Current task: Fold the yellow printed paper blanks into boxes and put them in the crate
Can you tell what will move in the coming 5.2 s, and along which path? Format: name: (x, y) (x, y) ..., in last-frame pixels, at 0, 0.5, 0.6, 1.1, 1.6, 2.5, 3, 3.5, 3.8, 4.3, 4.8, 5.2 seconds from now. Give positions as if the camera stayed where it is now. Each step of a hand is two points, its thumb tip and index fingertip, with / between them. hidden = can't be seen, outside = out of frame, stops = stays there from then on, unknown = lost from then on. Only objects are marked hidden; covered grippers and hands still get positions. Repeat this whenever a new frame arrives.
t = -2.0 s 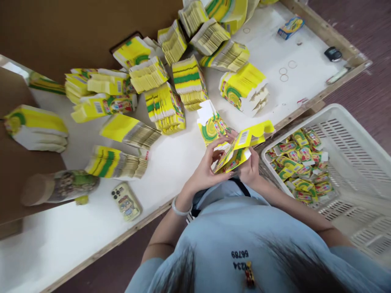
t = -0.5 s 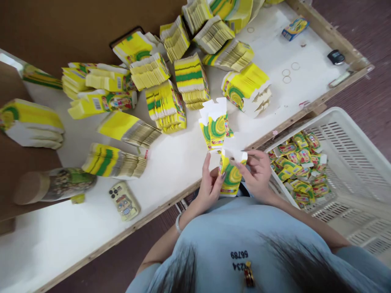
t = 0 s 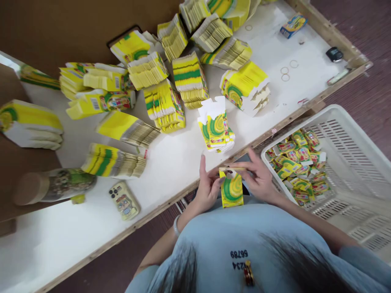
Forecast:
yellow printed paper box: (215, 128) (215, 128) (215, 128) (217, 122) (234, 150) (228, 168) (232, 185) (232, 187) (233, 186) (234, 185) hidden hidden
yellow printed paper box: hidden hidden hidden hidden (216, 127) (216, 127) (216, 127) (216, 127) (216, 127) (216, 127) (222, 135) (232, 162)
left hand: (220, 179)/(218, 157) (226, 177)/(228, 161) (224, 175)/(230, 161) (223, 131)/(206, 115) (234, 162)/(233, 154) (223, 169)/(219, 153) (224, 180)/(222, 161) (223, 174)/(225, 161) (225, 173)/(224, 160) (217, 158)/(211, 148) (219, 155)/(213, 164) (232, 177)/(231, 173)
right hand: (238, 174)/(231, 167) (235, 185)/(226, 168) (236, 182)/(225, 171) (319, 145)/(326, 136) (240, 141)/(235, 135) (232, 158)/(240, 150) (238, 169)/(234, 163) (232, 185)/(227, 158) (232, 187)/(223, 168) (244, 172)/(232, 164) (267, 143)/(268, 126) (238, 143)/(236, 138)

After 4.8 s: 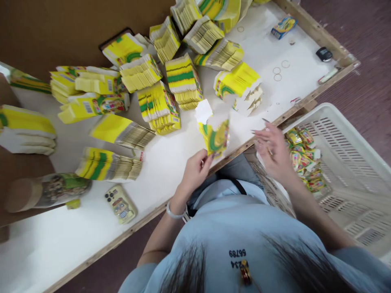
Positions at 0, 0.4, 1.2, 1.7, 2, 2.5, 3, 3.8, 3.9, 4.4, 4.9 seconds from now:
yellow printed paper box: (216, 137) (226, 163) (226, 158) (224, 164) (225, 168) (227, 187) (230, 188) (266, 156) (301, 137) hidden hidden
yellow printed paper box: hidden (211, 128) (211, 128) (211, 128) (211, 128) (211, 128) (211, 128) (211, 128) (211, 128) (214, 136) (227, 132)
left hand: (214, 156)/(208, 166) (227, 178)/(226, 173) (226, 168)/(227, 153) (222, 164)/(228, 156) (219, 165)/(211, 147) (216, 181)/(214, 162) (221, 179)/(220, 160) (213, 136)/(201, 134) (210, 130)/(199, 134) (204, 142)/(197, 149) (220, 158)/(211, 132)
right hand: (259, 143)/(261, 126) (231, 145)/(230, 139) (236, 148)/(232, 141) (228, 152)/(228, 149) (229, 157)/(231, 156) (233, 171)/(228, 167) (230, 188)/(222, 170) (272, 153)/(268, 143) (288, 142)/(294, 130) (216, 132)/(222, 118) (229, 140)/(219, 127)

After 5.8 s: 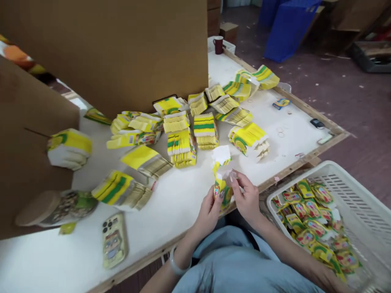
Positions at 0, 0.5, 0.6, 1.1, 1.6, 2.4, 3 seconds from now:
yellow printed paper box: (224, 190) (221, 215) (220, 220) (214, 220) (226, 245) (230, 231) (317, 208)
right hand: (231, 179)/(228, 173) (226, 201)/(224, 196) (223, 198)/(221, 198) (217, 201)/(215, 199) (230, 240)/(228, 227) (236, 220)/(226, 201) (310, 204)/(321, 184)

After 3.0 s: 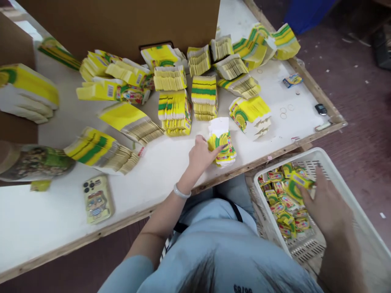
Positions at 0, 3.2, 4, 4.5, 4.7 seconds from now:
yellow printed paper box: (221, 144) (220, 205) hidden hidden hidden
yellow printed paper box: hidden (221, 146) (243, 168) (243, 174) (235, 173)
left hand: (222, 148)/(206, 143) (221, 197)/(220, 181) (229, 177)/(226, 183) (238, 202)/(238, 164) (234, 193)/(238, 169)
right hand: (294, 182)/(308, 165) (228, 210)/(217, 188) (251, 163)/(250, 153) unknown

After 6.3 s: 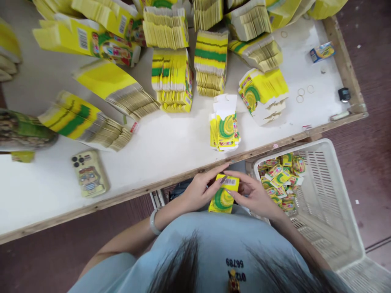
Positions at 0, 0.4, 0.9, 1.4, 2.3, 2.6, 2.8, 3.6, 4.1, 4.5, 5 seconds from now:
yellow printed paper box: (224, 194) (292, 174) hidden hidden hidden hidden hidden hidden hidden hidden hidden
yellow printed paper box: (226, 127) (225, 127) (246, 159) (247, 163) (230, 178) (228, 181) (224, 181) (220, 194) (227, 191) (236, 190) hidden
yellow printed paper box: hidden hidden (224, 126) (224, 126) (224, 126) (224, 126) (224, 126) (224, 126) (224, 126) (224, 126) (224, 134)
left hand: (222, 182)/(228, 164) (226, 139)/(213, 139) (231, 173)/(226, 177) (240, 189)/(247, 156) (230, 173)/(239, 171) (224, 172)/(224, 151) (219, 176)/(219, 155) (218, 178)/(226, 163) (227, 155)/(218, 136) (230, 153)/(221, 140) (221, 146)/(213, 155)
right hand: (227, 194)/(221, 175) (294, 170)/(300, 160) (255, 149)/(254, 135) (249, 160)/(237, 146) (237, 164)/(243, 156) unknown

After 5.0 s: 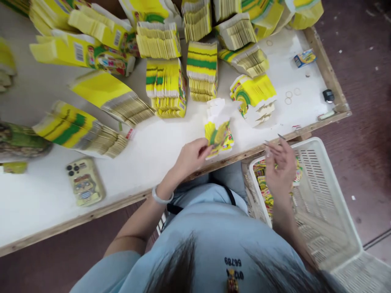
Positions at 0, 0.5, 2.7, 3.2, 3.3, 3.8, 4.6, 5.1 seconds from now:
yellow printed paper box: (219, 137) (228, 169) (230, 166) (223, 181) (223, 186) (227, 196) (229, 193) hidden
left hand: (216, 147)/(208, 157) (228, 173)/(232, 166) (230, 176)/(234, 157) (218, 178)/(214, 155) (217, 184)/(218, 162) (220, 186)/(229, 163) (224, 182)/(231, 164) (214, 140)/(203, 123)
right hand: (268, 154)/(277, 140) (241, 164)/(230, 152) (242, 161)/(237, 157) unknown

